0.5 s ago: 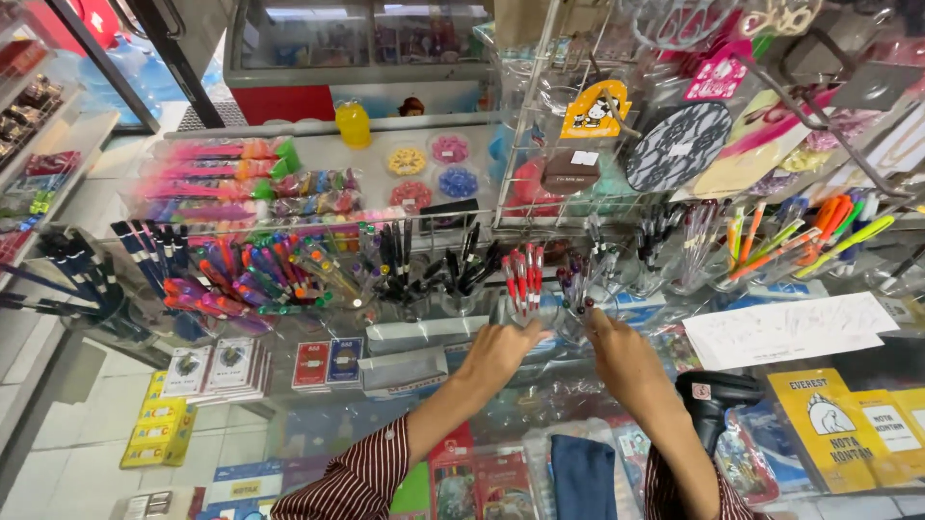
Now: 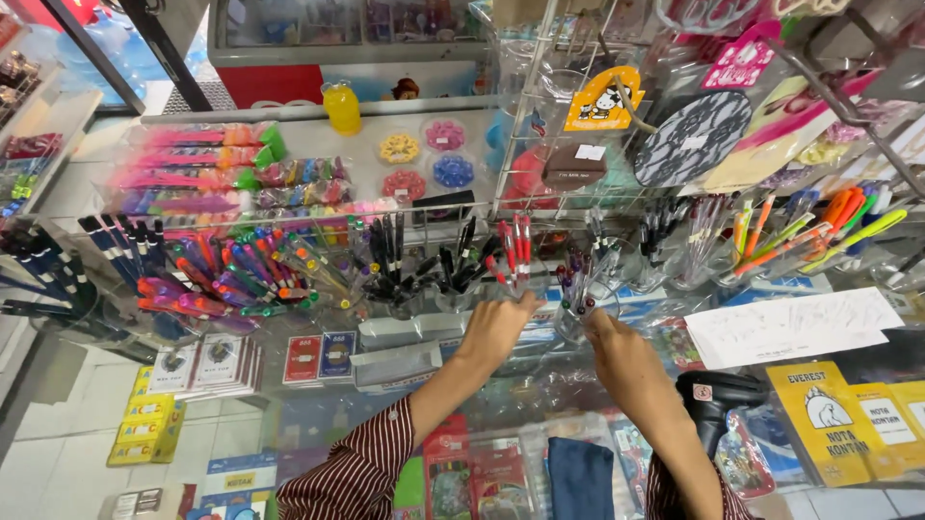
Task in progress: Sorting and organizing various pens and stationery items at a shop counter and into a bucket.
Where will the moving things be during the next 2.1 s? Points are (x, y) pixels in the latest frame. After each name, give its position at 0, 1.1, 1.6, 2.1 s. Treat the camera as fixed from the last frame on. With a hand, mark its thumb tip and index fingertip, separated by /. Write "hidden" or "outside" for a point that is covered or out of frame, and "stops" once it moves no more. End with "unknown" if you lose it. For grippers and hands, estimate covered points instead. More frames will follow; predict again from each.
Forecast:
clear cup of dark-capped pens: (580, 298) (548, 329) (409, 485) outside
left hand: (536, 308)/(523, 302) (513, 399)/(490, 342) outside/(438, 445) outside/(430, 505)
right hand: (595, 334)/(596, 326) (578, 382)/(566, 370) outside/(454, 502) outside/(382, 510)

